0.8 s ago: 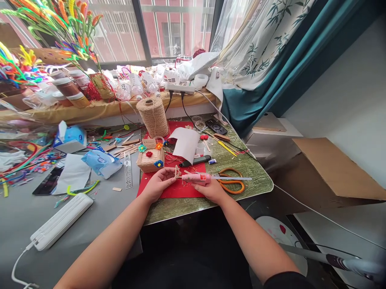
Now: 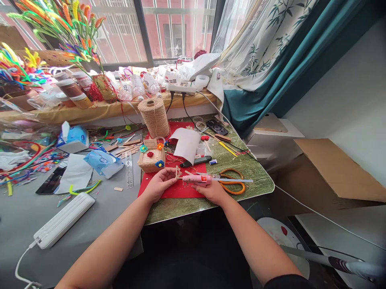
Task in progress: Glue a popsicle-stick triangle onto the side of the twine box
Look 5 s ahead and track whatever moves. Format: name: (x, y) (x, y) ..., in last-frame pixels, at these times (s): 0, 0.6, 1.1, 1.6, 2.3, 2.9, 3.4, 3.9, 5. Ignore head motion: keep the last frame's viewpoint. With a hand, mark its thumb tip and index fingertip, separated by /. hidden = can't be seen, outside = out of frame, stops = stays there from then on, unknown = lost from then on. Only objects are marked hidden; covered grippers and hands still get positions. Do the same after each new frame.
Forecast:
popsicle-stick triangle: (177, 173) (177, 172) (176, 170) (175, 170) (175, 169) (174, 169) (175, 169) (175, 169) (171, 167)
left hand: (177, 180)/(177, 171) (176, 178)/(177, 171) (172, 176)/(174, 170) (171, 175)/(173, 169) (171, 175)/(173, 169) (171, 175)/(173, 168) (171, 176)/(173, 169) (171, 175)/(173, 168) (167, 172)/(169, 167)

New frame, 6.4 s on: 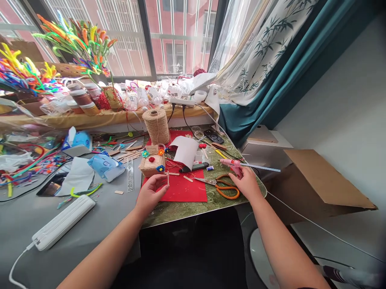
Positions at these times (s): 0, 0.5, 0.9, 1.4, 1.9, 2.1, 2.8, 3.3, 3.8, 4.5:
popsicle-stick triangle: (168, 178) (148, 180) (140, 181) (137, 180) (138, 180) (133, 179) (136, 175) stops
twine box with flowers: (153, 165) (153, 165) (153, 165) (152, 165) (151, 165) (148, 166) (149, 170) stops
left hand: (169, 186)/(167, 177) (149, 187)/(147, 180) (142, 188)/(138, 182) (139, 187)/(135, 181) (139, 186)/(136, 181) (136, 185)/(131, 179) (139, 182)/(135, 175) (139, 182)/(136, 175) stops
right hand: (232, 174)/(236, 167) (199, 189)/(195, 179) (156, 156)/(156, 144) (149, 165)/(156, 143) (149, 170)/(158, 142) (145, 166)/(161, 142) (145, 167)/(156, 152) (145, 167)/(157, 153) stops

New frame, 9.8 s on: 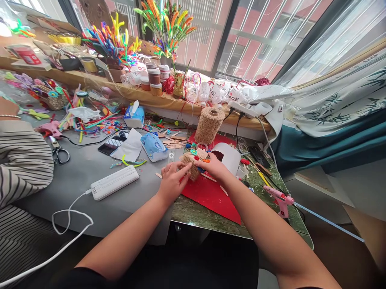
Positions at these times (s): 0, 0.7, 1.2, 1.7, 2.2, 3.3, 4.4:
popsicle-stick triangle: (189, 169) (200, 176) (198, 179) (198, 180) (201, 181) stops
twine box with flowers: (192, 165) (200, 171) (199, 174) (200, 174) stops
left hand: (188, 174)/(191, 165) (194, 185)/(189, 162) (192, 183)/(188, 165) stops
right hand: (195, 162)/(202, 153) (209, 166)/(208, 150) (214, 164)/(214, 154) (207, 186)/(213, 167) (208, 183)/(212, 170) (207, 182)/(213, 169) (208, 179)/(213, 168)

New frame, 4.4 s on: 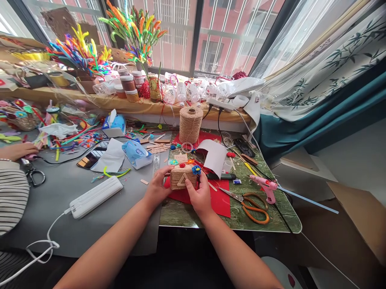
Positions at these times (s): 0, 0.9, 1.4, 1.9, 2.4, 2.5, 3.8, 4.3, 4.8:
popsicle-stick triangle: (184, 181) (186, 182) (185, 183) (183, 179) (183, 181) (183, 181) (186, 184) (187, 190) (185, 183)
left hand: (177, 183)/(174, 168) (178, 185)/(174, 169) (178, 185)/(175, 169) (177, 185)/(172, 167) (177, 185)/(173, 168) (177, 185)/(173, 169) (179, 185)/(176, 171) (178, 185)/(180, 176) (178, 186)/(177, 169)
right hand: (188, 179)/(194, 167) (180, 186)/(195, 166) unknown

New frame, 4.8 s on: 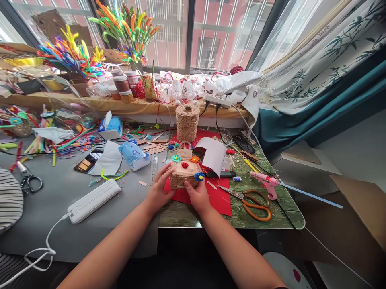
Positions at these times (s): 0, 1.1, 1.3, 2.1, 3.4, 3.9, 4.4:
twine box with flowers: (185, 175) (179, 176) (180, 176) (175, 178) (174, 177) (178, 175) (178, 176)
left hand: (176, 187)/(174, 169) (168, 183)/(166, 163) (169, 182)/(169, 164) (166, 179)/(165, 164) (170, 180)/(166, 164) (174, 184)/(169, 163) (175, 185)/(169, 163)

